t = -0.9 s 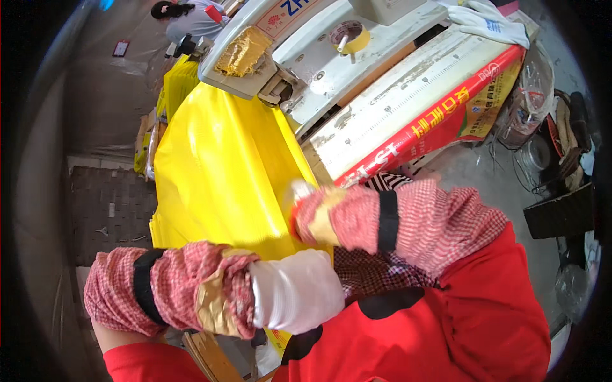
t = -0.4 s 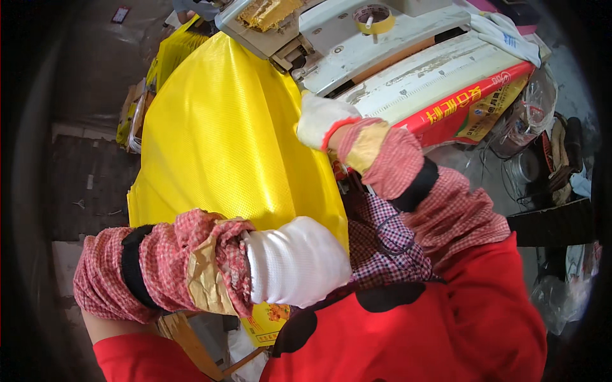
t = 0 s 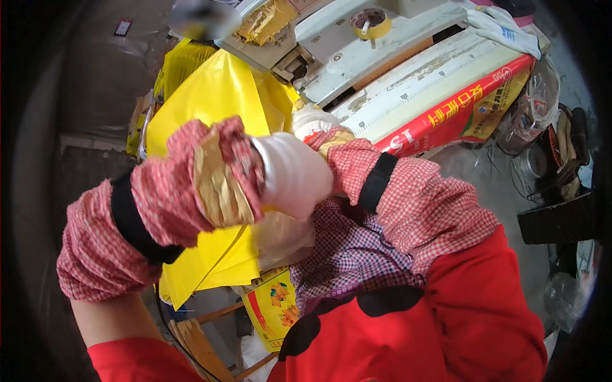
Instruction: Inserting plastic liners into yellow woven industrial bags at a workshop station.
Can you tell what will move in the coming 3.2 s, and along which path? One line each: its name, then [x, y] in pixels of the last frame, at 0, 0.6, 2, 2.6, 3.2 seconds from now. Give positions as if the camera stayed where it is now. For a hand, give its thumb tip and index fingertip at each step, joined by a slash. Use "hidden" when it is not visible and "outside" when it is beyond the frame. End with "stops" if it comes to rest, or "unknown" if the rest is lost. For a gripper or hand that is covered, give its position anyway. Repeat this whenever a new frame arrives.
yellow woven bag: [225, 119] [218, 113] [232, 148] [244, 146] [246, 157]
clear plastic liner: hidden hidden [250, 90] [250, 90] [227, 111]
left hand: [303, 210]/[298, 196] [304, 220]/[294, 209] [223, 147]/[219, 134] [316, 101]/[313, 85] [292, 140]/[283, 121]
right hand: [301, 129]/[301, 118] [285, 134]/[283, 120] [298, 146]/[297, 123] [318, 154]/[325, 128] [309, 162]/[323, 142]

